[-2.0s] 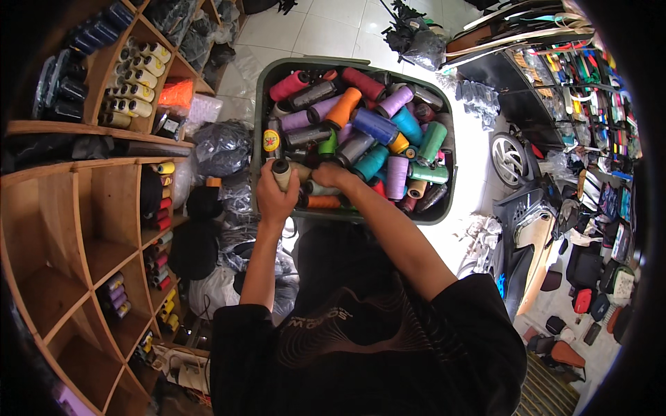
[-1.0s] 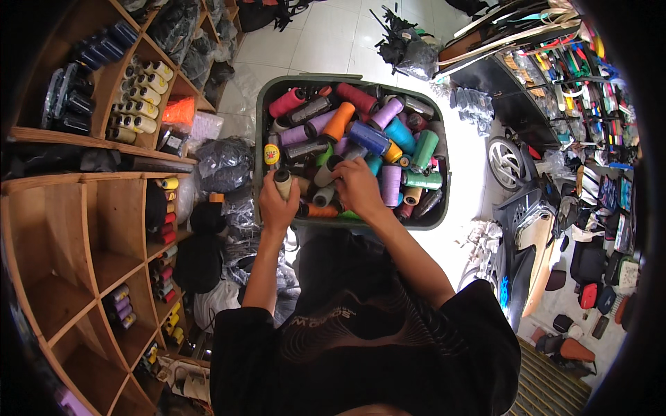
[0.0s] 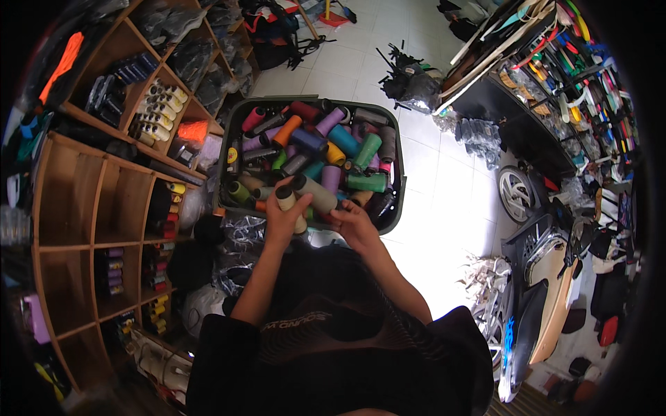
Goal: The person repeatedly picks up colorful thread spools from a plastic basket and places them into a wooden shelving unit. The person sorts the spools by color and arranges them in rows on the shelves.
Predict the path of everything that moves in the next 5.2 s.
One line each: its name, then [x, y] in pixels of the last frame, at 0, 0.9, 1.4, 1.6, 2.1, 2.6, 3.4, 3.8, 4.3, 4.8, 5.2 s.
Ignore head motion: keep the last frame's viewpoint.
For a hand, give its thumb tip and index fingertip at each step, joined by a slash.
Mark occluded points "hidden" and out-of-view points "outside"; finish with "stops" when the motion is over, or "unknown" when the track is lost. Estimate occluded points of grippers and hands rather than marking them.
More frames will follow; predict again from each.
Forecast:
cream thread spool: [290, 208] [262, 296] [216, 350] [217, 342] [216, 327] [211, 299] [190, 265] [162, 275] [161, 283] [159, 283] [132, 289]
grey thread spool: [317, 194] [285, 259] [236, 290] [234, 298] [185, 270] [195, 237] [204, 251] [205, 242] [206, 250] [171, 274] [120, 260]
left hand: [310, 201]/[299, 179] [281, 286]/[265, 280] [209, 341]/[203, 341] [209, 339]/[205, 340] [205, 325]/[209, 324] [204, 297]/[206, 296] [193, 263]/[185, 265] [163, 275]/[160, 273] [161, 286]/[159, 281] [159, 285]/[155, 282] [137, 284]/[131, 290]
right hand: [333, 210]/[338, 202] [288, 275]/[282, 252] [236, 294]/[239, 284] [229, 304]/[233, 290] [183, 274]/[190, 269] [195, 236]/[199, 235] [204, 249]/[204, 250] [205, 243]/[207, 239] [213, 252]/[208, 243] [175, 270]/[164, 264] [123, 263]/[117, 250]

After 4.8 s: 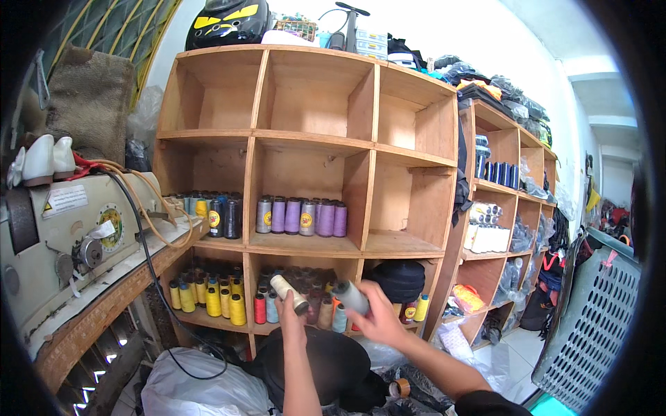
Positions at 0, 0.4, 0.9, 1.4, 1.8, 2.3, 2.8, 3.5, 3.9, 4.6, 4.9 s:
cream thread spool: [288, 293] [284, 232] [277, 219] [278, 218] [279, 217] [278, 217] [278, 218] [273, 216] [271, 217] [264, 212] [265, 212]
grey thread spool: [352, 297] [329, 215] [313, 223] [292, 213] [293, 216] [292, 217] [292, 217] [289, 218] [288, 218] [279, 216] [278, 215]
left hand: [288, 291]/[287, 289] [296, 240]/[280, 233] [285, 229]/[270, 218] [284, 235]/[266, 227] [286, 234]/[273, 235] [287, 235]/[275, 236] [286, 235]/[273, 231] [281, 230]/[265, 225] stops
right hand: [348, 311]/[358, 286] [321, 225]/[337, 218] [309, 239]/[325, 233] [289, 230]/[306, 219] [288, 231]/[306, 221] [289, 234]/[303, 228] [287, 235]/[298, 237] [288, 235]/[304, 227] [284, 237]/[299, 229] [281, 236]/[292, 234] [284, 235]/[288, 232]

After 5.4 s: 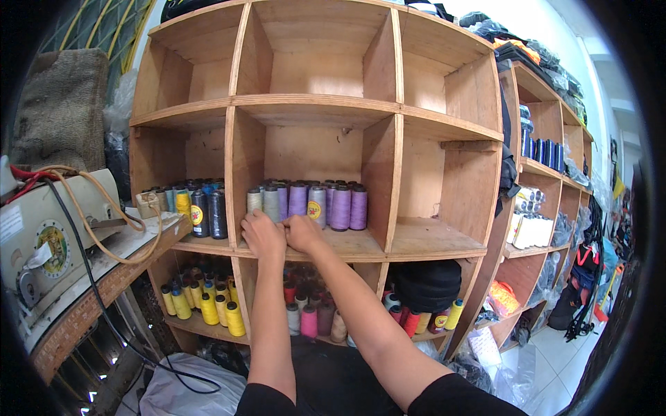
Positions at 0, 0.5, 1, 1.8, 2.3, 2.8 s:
left hand: [274, 225]/[260, 218] [273, 226]/[260, 219] [269, 228]/[257, 224] [269, 259]/[271, 250] [262, 251]/[262, 233] [272, 248]/[265, 234]
right hand: [280, 227]/[284, 226] [284, 227]/[289, 224] [280, 225]/[286, 219] [309, 310]/[315, 300] unknown

